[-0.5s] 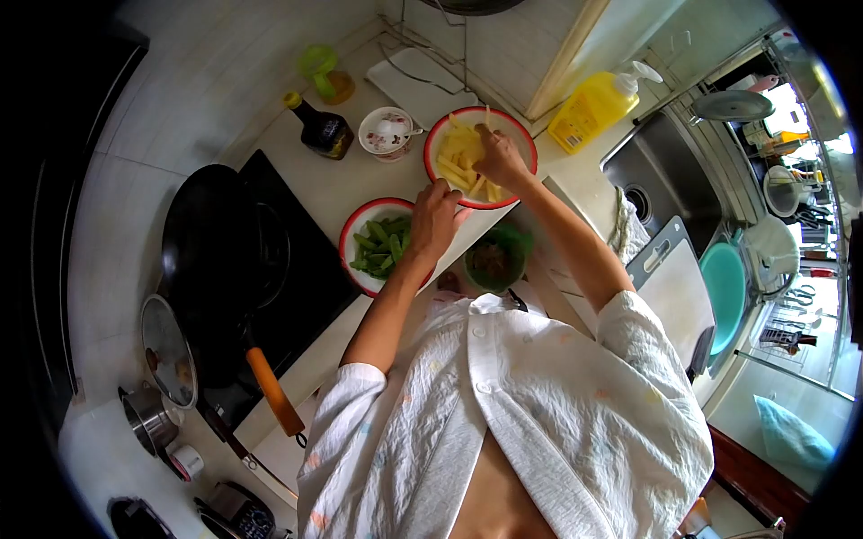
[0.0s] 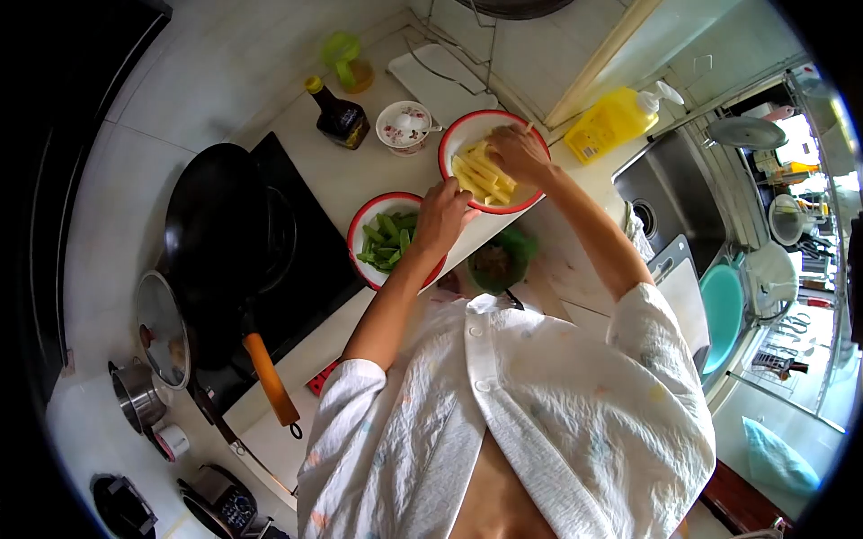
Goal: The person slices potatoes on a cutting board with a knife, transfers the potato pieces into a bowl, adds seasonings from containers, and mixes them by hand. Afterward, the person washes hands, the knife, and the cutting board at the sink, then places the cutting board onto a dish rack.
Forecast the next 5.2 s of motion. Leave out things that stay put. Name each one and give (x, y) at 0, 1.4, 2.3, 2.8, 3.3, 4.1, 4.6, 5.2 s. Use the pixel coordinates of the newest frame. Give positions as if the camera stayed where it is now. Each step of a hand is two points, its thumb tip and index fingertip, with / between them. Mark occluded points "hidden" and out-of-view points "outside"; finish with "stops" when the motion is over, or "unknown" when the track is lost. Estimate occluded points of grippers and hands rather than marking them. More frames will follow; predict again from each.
cleaver with black handle: hidden (692, 377) (692, 377) (692, 377) (692, 377) (692, 377) (713, 378) (741, 329)
yellow potato strips: (485, 172) (490, 162) (505, 167) stops
left hand: (475, 213)/(468, 197) (470, 213)/(466, 198) (736, 269)/(750, 262) (729, 273)/(731, 265) (735, 295)/(734, 301) (716, 260)/(714, 257) (728, 258)/(736, 244) (737, 248)/(736, 244)
right hand: (486, 158)/(485, 141) (464, 181)/(469, 142) (746, 331)/(743, 324) (750, 300)/(746, 297) (741, 316)/(739, 315) (717, 365)/(721, 357) (712, 394)/(721, 382) (747, 336)/(745, 337)

